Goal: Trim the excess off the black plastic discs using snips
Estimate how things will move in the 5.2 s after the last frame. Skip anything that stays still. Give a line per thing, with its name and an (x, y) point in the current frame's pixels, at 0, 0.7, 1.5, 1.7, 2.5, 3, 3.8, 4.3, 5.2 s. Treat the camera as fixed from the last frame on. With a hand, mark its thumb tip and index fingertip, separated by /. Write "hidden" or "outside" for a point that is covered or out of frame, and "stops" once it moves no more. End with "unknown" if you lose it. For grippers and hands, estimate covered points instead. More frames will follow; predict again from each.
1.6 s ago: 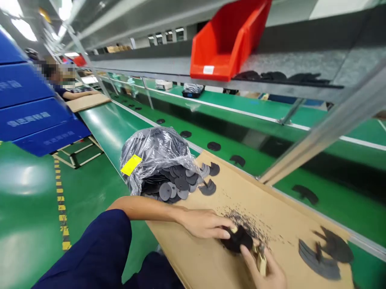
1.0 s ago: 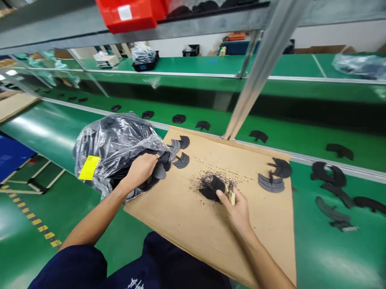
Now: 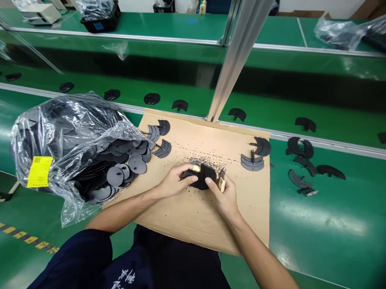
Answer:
snips with pale yellow handles: (222, 181) (219, 181) (216, 183) (216, 184) (216, 186) (217, 188) stops
left hand: (198, 175)/(199, 170) (196, 178)/(198, 162) (196, 176)/(197, 164) (196, 176)/(196, 162) (197, 179)/(196, 167) (197, 178)/(195, 167) (196, 176)/(193, 168) stops
right hand: (207, 175)/(208, 172) (205, 175)/(206, 174) (202, 177)/(203, 175) (202, 178)/(203, 176) (203, 179)/(205, 176) (205, 182)/(207, 171) stops

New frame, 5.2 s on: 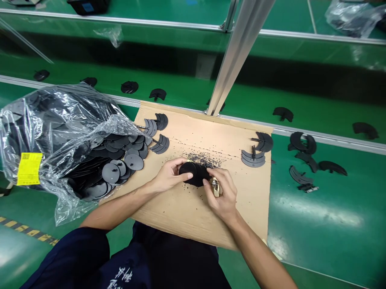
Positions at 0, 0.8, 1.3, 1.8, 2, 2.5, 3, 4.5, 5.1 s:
left hand: (195, 174)/(191, 167) (197, 176)/(193, 172) (197, 178)/(194, 172) (197, 178)/(193, 173) (197, 179)/(193, 174) (197, 179)/(193, 173) (196, 177)/(194, 171) (192, 175)/(197, 157) (193, 175)/(197, 157)
right hand: (206, 179)/(205, 167) (198, 181)/(204, 167) (198, 181)/(204, 166) (198, 180)/(205, 165) (198, 180)/(204, 165) (200, 179)/(205, 166) (201, 179)/(205, 164) (205, 174)/(204, 169) (205, 174)/(204, 170)

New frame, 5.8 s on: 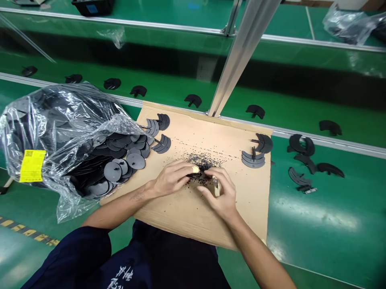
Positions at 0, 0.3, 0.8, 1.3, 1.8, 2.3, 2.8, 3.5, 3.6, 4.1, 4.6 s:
snips with pale yellow handles: (217, 186) (207, 188) (214, 189) (208, 193) (206, 190) (212, 191) (208, 192) (207, 183) stops
black notched plastic piece with stem: (201, 174) (198, 177) (197, 180) (197, 184) (194, 185) (195, 183) (191, 192) (194, 182) stops
black plastic disc: (195, 175) (194, 178) (191, 179) (192, 184) (189, 185) (190, 183) (186, 194) (189, 181) stops
left hand: (189, 173)/(200, 171) (190, 175)/(202, 171) (198, 184)/(201, 172) (198, 190)/(202, 177) (198, 188)/(200, 180) (188, 172)/(198, 178) (195, 188)/(194, 188) (195, 184)/(200, 176) stops
right hand: (199, 184)/(203, 172) (208, 182)/(199, 178) (203, 181)/(201, 181) (203, 185)/(195, 182) (200, 185)/(194, 182) (200, 184)/(198, 182) (196, 188)/(195, 187) (207, 179)/(201, 173) (208, 178)/(202, 173) (206, 177)/(202, 173) (210, 176)/(204, 176)

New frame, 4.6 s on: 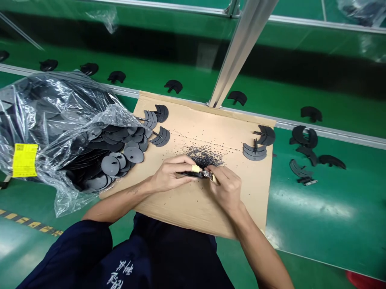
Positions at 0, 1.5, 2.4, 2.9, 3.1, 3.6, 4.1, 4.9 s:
black notched plastic piece with stem: (194, 174) (197, 173) (199, 173) (199, 177) (199, 177) (199, 176) (200, 172) (166, 68)
black plastic disc: (189, 173) (191, 172) (194, 172) (195, 176) (195, 176) (195, 175) (195, 171) (164, 68)
left hand: (196, 177)/(201, 171) (196, 175)/(198, 167) (190, 170)/(199, 165) (192, 173)/(201, 170) (193, 174)/(201, 171) (195, 176)/(200, 170) (194, 173)/(201, 166) (161, 91)/(163, 83)
right hand: (211, 169)/(204, 169) (211, 168)/(205, 168) (214, 169)/(208, 164) (209, 170)/(205, 166) (208, 170)/(205, 166) (211, 171)/(203, 168) (207, 172)/(203, 167) (213, 168)/(211, 164)

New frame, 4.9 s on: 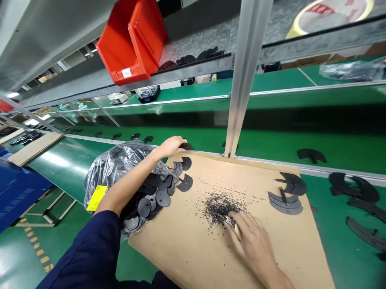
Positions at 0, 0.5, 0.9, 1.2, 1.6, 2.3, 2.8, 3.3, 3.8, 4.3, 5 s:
snips with pale yellow handles: (233, 226) (239, 217) (229, 218) (232, 219) (219, 240) (242, 225) (245, 227) (240, 226) (237, 227) (234, 232) (233, 238)
black notched plastic piece with stem: (186, 146) (163, 136) (157, 141) stops
black plastic disc: (185, 146) (162, 136) (157, 142) stops
black notched plastic piece with stem: (148, 139) (152, 136) (155, 135) (157, 133) (200, 231) (223, 218) (227, 215) (222, 211) (218, 212) (215, 215) (213, 221)
black plastic disc: hidden hidden hidden hidden hidden (185, 196) (214, 209) (213, 212) (211, 213) (210, 217) (208, 222)
left hand: (183, 150)/(185, 145) (162, 138)/(160, 135) unknown
right hand: (230, 219)/(228, 214) (232, 212)/(233, 207) (227, 212)/(224, 203) (233, 213)/(223, 203) (216, 230)/(206, 222) (226, 216)/(229, 221) (227, 216)/(228, 214) (224, 216)/(224, 213) (223, 218)/(224, 210) (225, 224)/(218, 216) (223, 230)/(216, 221)

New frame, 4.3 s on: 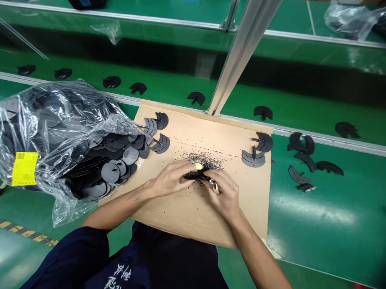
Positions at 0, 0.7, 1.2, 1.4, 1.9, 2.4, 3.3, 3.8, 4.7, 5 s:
snips with pale yellow handles: (214, 185) (213, 192) (212, 193) (213, 194) (213, 195) (217, 187) (213, 188) (217, 189) (209, 185) (208, 185)
black notched plastic piece with stem: (200, 175) (199, 182) (198, 185) (197, 187) (197, 189) (197, 181) (194, 184) (197, 180) (198, 185) (198, 185)
black plastic disc: (192, 175) (190, 180) (190, 183) (189, 186) (188, 189) (188, 181) (187, 186) (189, 178) (192, 184) (192, 184)
left hand: (194, 177)/(203, 168) (199, 187)/(203, 175) (197, 187)/(203, 180) (199, 191)/(202, 183) (200, 191)/(201, 183) (198, 185)/(199, 175) (196, 180)/(196, 181) (198, 186)/(200, 173) (197, 187)/(203, 180) (196, 187)/(203, 181)
right hand: (206, 179)/(201, 173) (204, 185)/(198, 179) (202, 185)/(197, 182) (202, 186)/(196, 183) (201, 187)/(197, 186) (203, 182)/(202, 177) (202, 184)/(200, 184) (207, 181)/(205, 181) (206, 180)/(201, 174) (206, 180)/(201, 179)

